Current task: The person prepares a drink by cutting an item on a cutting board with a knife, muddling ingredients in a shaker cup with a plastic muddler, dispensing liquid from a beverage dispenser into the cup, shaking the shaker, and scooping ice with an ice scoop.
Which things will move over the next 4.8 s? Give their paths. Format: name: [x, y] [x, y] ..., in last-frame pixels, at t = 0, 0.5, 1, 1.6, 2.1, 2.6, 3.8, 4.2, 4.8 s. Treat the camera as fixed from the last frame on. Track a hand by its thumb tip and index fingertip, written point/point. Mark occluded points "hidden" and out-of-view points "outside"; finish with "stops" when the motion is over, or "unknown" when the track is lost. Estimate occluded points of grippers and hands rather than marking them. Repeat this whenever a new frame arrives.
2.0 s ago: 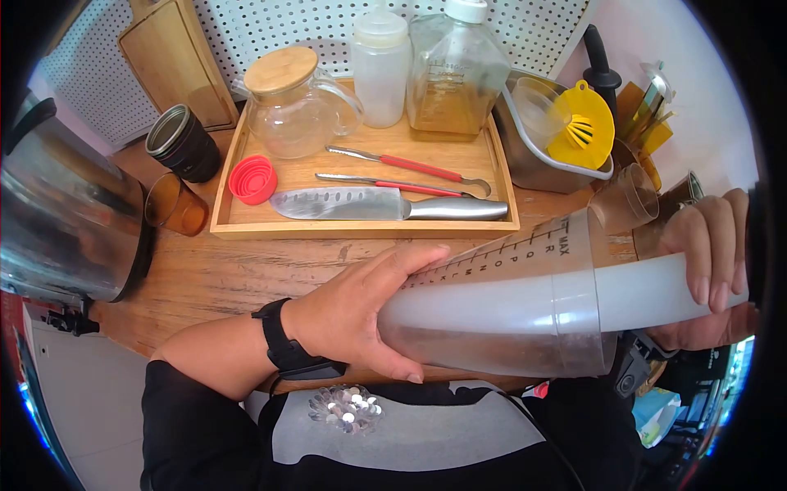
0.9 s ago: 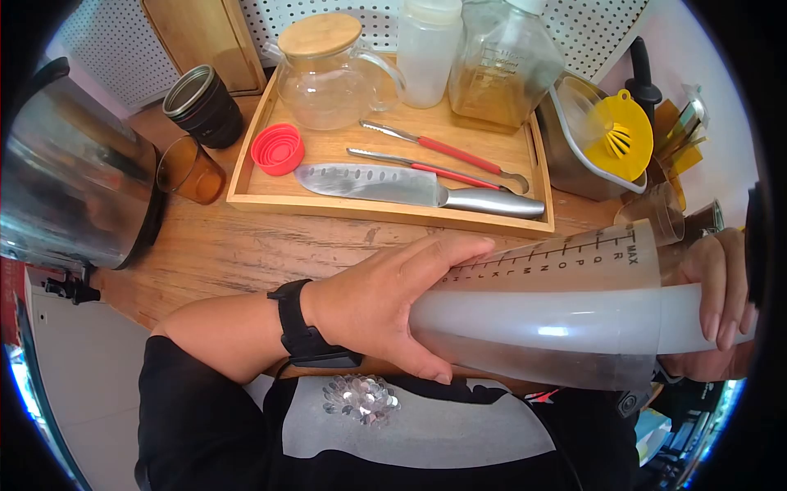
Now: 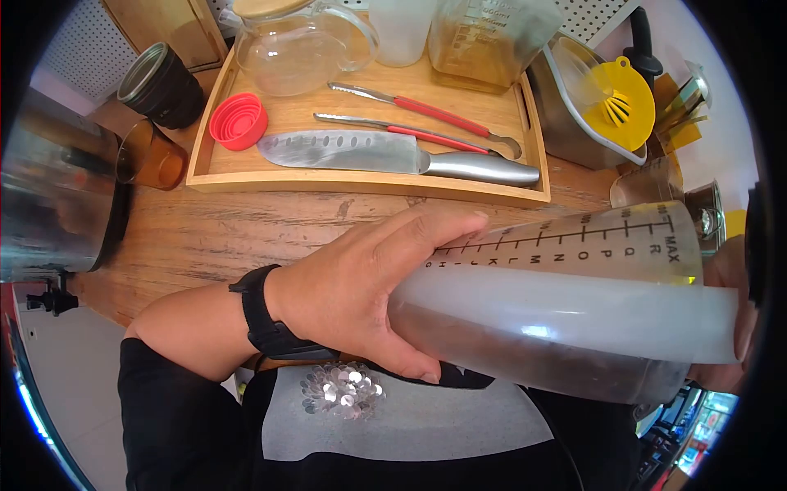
clear plastic shaker cup: [547, 302] [550, 295] [545, 307] [543, 311] [548, 316] [545, 320] [544, 316] [541, 314] [547, 317]
white plastic muddler: [568, 313] [571, 316] [563, 316] [559, 317] [563, 327] hidden [562, 338] [557, 330] [559, 330]
left hand: [425, 362]/[488, 213] [424, 379]/[480, 213] [419, 379]/[482, 215] [420, 381]/[484, 220] [421, 379]/[486, 222] [416, 381]/[485, 224] stops

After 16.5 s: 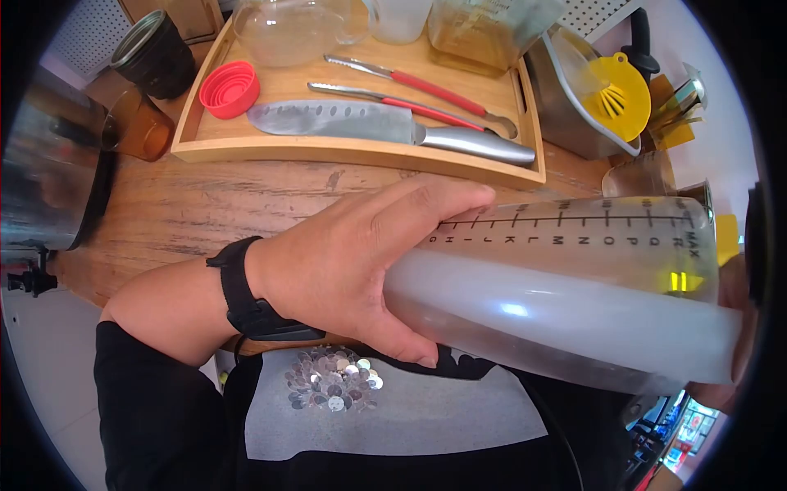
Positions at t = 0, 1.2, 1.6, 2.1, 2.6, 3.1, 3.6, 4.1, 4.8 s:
clear plastic shaker cup: [556, 288] hidden [545, 269] [526, 242] [523, 223] [519, 234] [507, 230] [515, 233] [540, 225]
white plastic muddler: hidden [553, 306] [630, 310] hidden hidden [724, 148] [706, 118] stops

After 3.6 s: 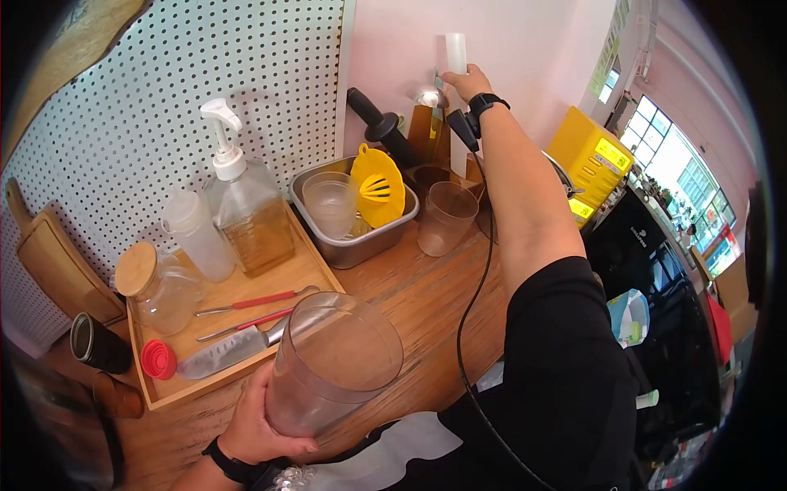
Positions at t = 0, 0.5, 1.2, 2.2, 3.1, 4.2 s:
clear plastic shaker cup: [330, 365] [334, 364] [334, 355] [335, 357] [316, 348] [277, 252]
left hand: [316, 450]/[280, 361] [317, 451]/[282, 361] [322, 445]/[285, 356] [322, 444]/[284, 357] [315, 439]/[279, 349] [237, 113]/[236, 89]
right hand: [438, 74]/[457, 70] [428, 73]/[447, 72] outside unknown

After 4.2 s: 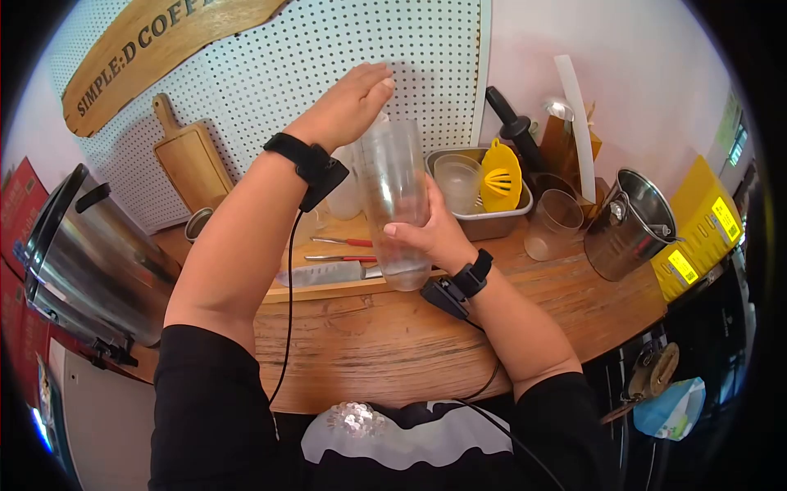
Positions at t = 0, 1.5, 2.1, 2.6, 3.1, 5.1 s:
left hand: [386, 88]/[387, 69] [396, 88]/[381, 91] [400, 93]/[392, 93] [400, 99]/[395, 91] [395, 93]/[383, 93] unknown
right hand: [386, 228]/[416, 173] [394, 221]/[418, 168] [398, 218]/[421, 173] [406, 216]/[419, 173] [399, 218]/[422, 172] unknown

